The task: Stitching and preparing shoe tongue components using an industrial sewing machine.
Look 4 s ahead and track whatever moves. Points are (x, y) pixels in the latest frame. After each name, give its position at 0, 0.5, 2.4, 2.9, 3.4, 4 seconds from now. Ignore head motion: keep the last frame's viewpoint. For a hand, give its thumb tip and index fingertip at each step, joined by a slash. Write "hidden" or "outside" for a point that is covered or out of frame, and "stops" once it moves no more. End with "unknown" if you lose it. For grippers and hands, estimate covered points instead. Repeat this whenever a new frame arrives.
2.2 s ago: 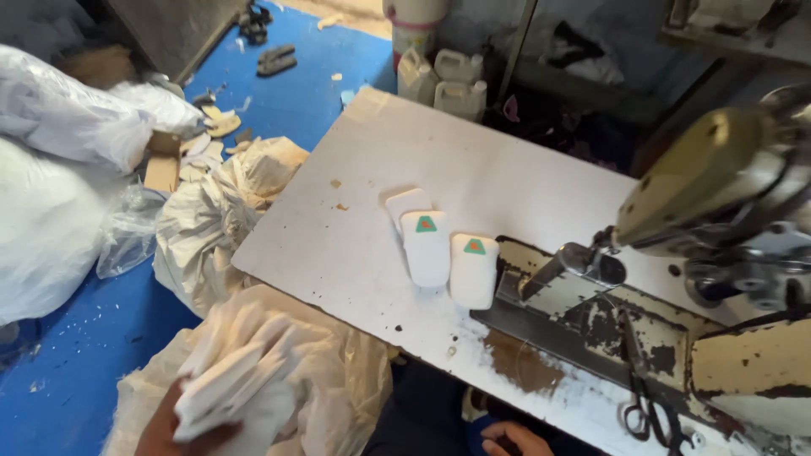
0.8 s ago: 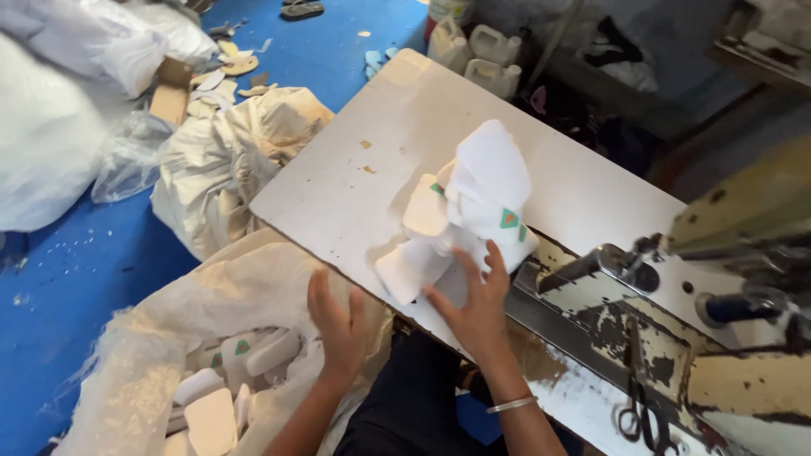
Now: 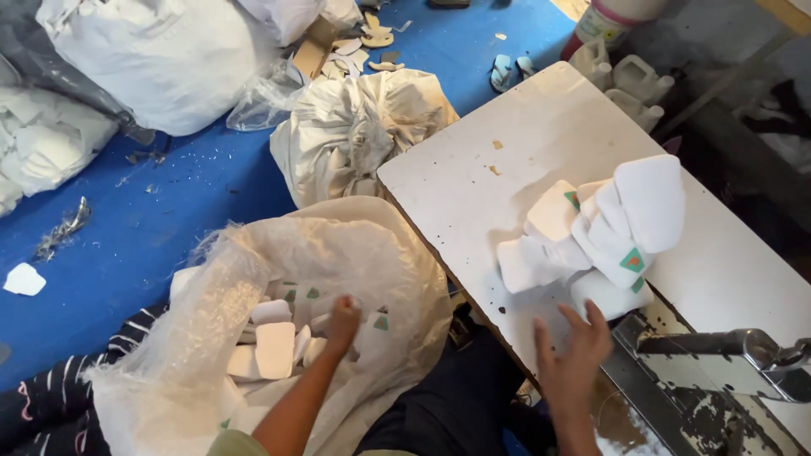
white shoe tongue with green logo: (612, 295) (612, 295) (612, 295) (612, 295) (616, 324) (610, 375)
left hand: (355, 311)/(353, 311) (262, 337)/(254, 333) unknown
right hand: (537, 327)/(563, 309) (637, 423)/(654, 424) outside outside outside (580, 405)/(566, 389)

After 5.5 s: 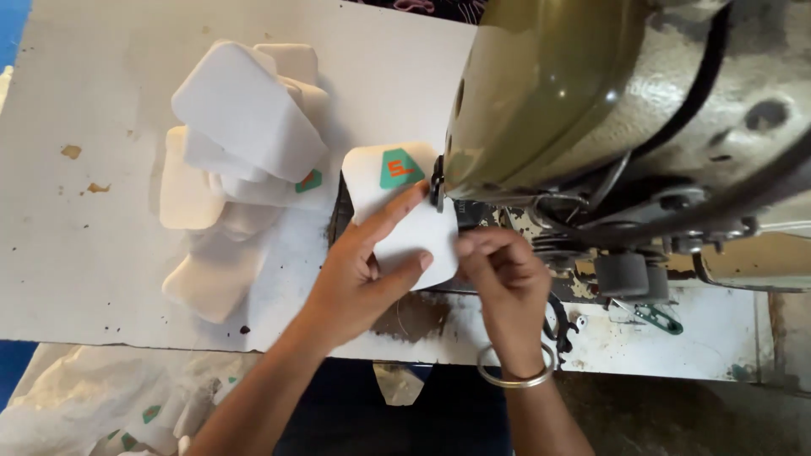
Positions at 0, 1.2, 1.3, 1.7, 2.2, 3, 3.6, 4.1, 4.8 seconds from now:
white shoe tongue with green logo: (400, 215) (388, 196) (387, 194) (397, 179) (386, 191) (404, 193) (386, 184) (277, 312) (277, 312)
white shoe tongue with green logo: (215, 275) (215, 275) (215, 275) (215, 275) (215, 275) (215, 275) (215, 275) (243, 321) (381, 384)
left hand: (425, 264)/(420, 191) (401, 238)/(406, 178) (403, 240)/(409, 179) (408, 222)/(414, 157) (411, 251)/(384, 202) (418, 268)/(403, 230) (412, 223)/(403, 181) (207, 375)/(161, 360) (364, 443)/(370, 404)
right hand: (462, 250)/(464, 238) (456, 234)/(456, 217) (474, 230)/(468, 230) (432, 238)/(456, 248) (447, 237)/(474, 248) (445, 243)/(474, 245) (732, 407)/(741, 384) unknown

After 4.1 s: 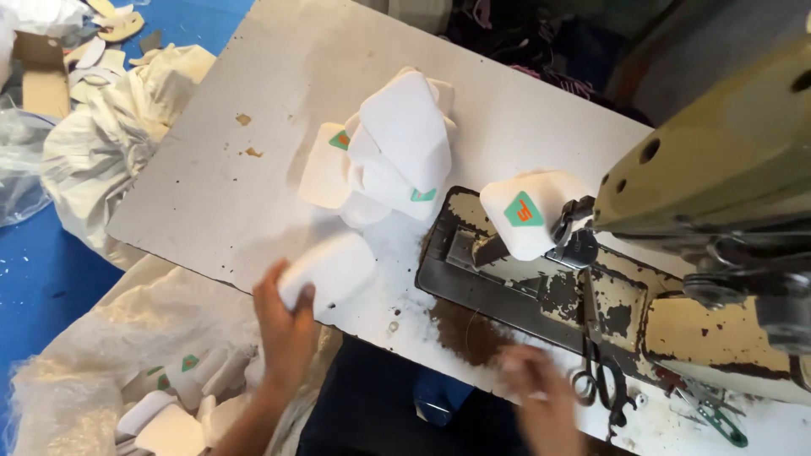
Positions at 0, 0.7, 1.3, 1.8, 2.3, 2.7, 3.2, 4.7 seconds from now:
white shoe tongue with green logo: (327, 270) (444, 362) (494, 246) (515, 202) (517, 195) (506, 169) (489, 212) (518, 199)
white shoe tongue with green logo: (405, 129) (405, 129) (405, 129) (405, 129) (405, 129) (405, 129) (405, 129) (422, 232)
left hand: (319, 294)/(288, 270) (447, 385)/(457, 355) (534, 291)/(522, 231) (526, 247)/(541, 189) (529, 222)/(542, 171) (534, 211)/(523, 151) (491, 234)/(485, 208) (406, 229)/(399, 216)

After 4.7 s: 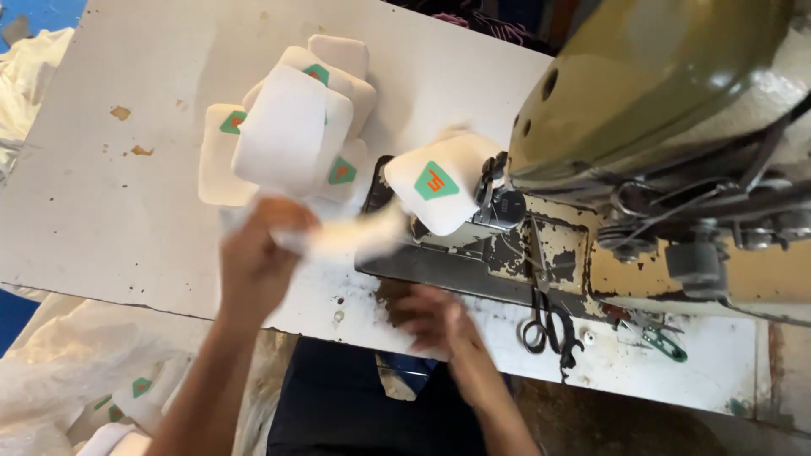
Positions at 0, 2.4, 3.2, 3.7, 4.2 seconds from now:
white shoe tongue with green logo: (345, 236) (433, 185) (419, 180) (435, 214) (440, 175)
left hand: (316, 243)/(303, 231) (461, 224)/(464, 152) (427, 201)/(405, 162) (461, 272)/(449, 235) (464, 206)/(452, 168)
right hand: (448, 310)/(423, 297) (515, 242)/(509, 238) (487, 216)/(513, 237) (490, 229)/(517, 240) (791, 324)/outside

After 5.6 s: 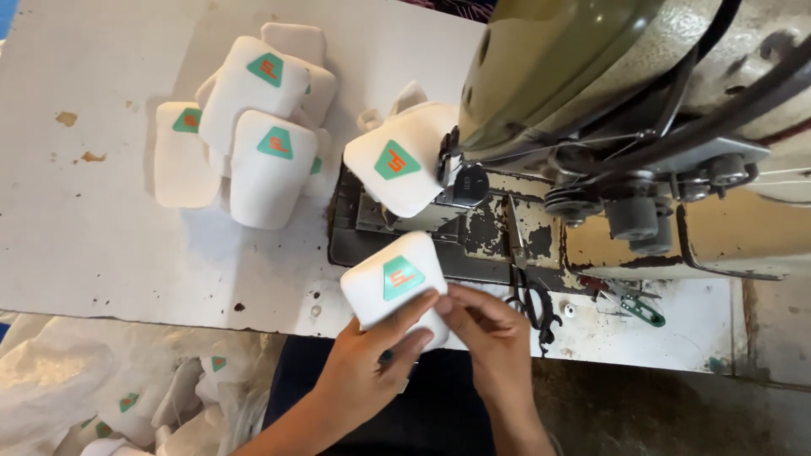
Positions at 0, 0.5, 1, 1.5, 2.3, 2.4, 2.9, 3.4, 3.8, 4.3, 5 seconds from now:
white shoe tongue with green logo: (397, 291) (430, 200) (419, 192) (438, 182) (425, 223) (427, 217) (428, 199) (414, 201) stops
white shoe tongue with green logo: (270, 168) (270, 168) (270, 168) (270, 168) (270, 168) (270, 168) (270, 168) (309, 281) (375, 334) (406, 338) (416, 244)
left hand: (428, 339)/(433, 299) (446, 257)/(438, 182) (430, 253)/(428, 176) (444, 224)/(452, 158) (421, 277)/(407, 241) (433, 278)/(421, 243) (439, 229)/(431, 188) (316, 300)/(268, 275) (356, 344)/(335, 299) (423, 378)/(425, 325) (462, 299)/(439, 221)
right hand: (443, 309)/(442, 288) (581, 263)/(640, 264) (729, 286)/(735, 286) (463, 234)/(489, 255) (467, 238)/(495, 253) (466, 241)/(495, 255) (770, 334)/(802, 345) (516, 334)/(518, 318) (407, 338)/(400, 319) (446, 345)/(439, 326) (491, 268)/(508, 253)

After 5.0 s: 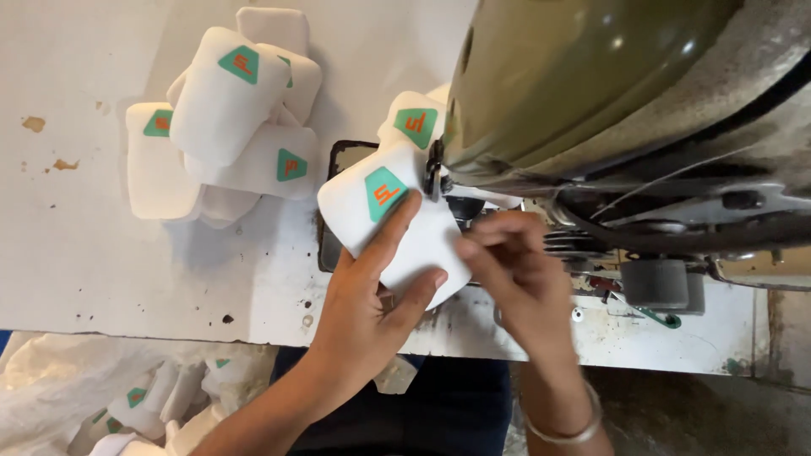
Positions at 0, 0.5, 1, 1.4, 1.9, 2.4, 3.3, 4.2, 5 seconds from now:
white shoe tongue with green logo: (394, 225) (385, 205) (390, 180) (372, 155) (374, 175) (383, 202) (390, 181) stops
white shoe tongue with green logo: (227, 95) (227, 95) (227, 95) (227, 95) (227, 95) (227, 95) (229, 135) (410, 288) (394, 215)
left hand: (439, 279)/(413, 200) (414, 269)/(403, 183) (396, 227)/(408, 145) (408, 212)/(404, 132) (359, 204)/(335, 162) (414, 257)/(398, 211) (239, 165)/(184, 118) (462, 337)/(440, 279) (420, 276)/(411, 195)
right hand: (472, 248)/(488, 232) (764, 291)/(798, 300) (429, 239)/(457, 249) (441, 217)/(466, 241) (451, 217)/(480, 243) (462, 244)/(490, 243) (523, 293)/(541, 292) (460, 280)/(467, 261) (744, 280)/(778, 287)

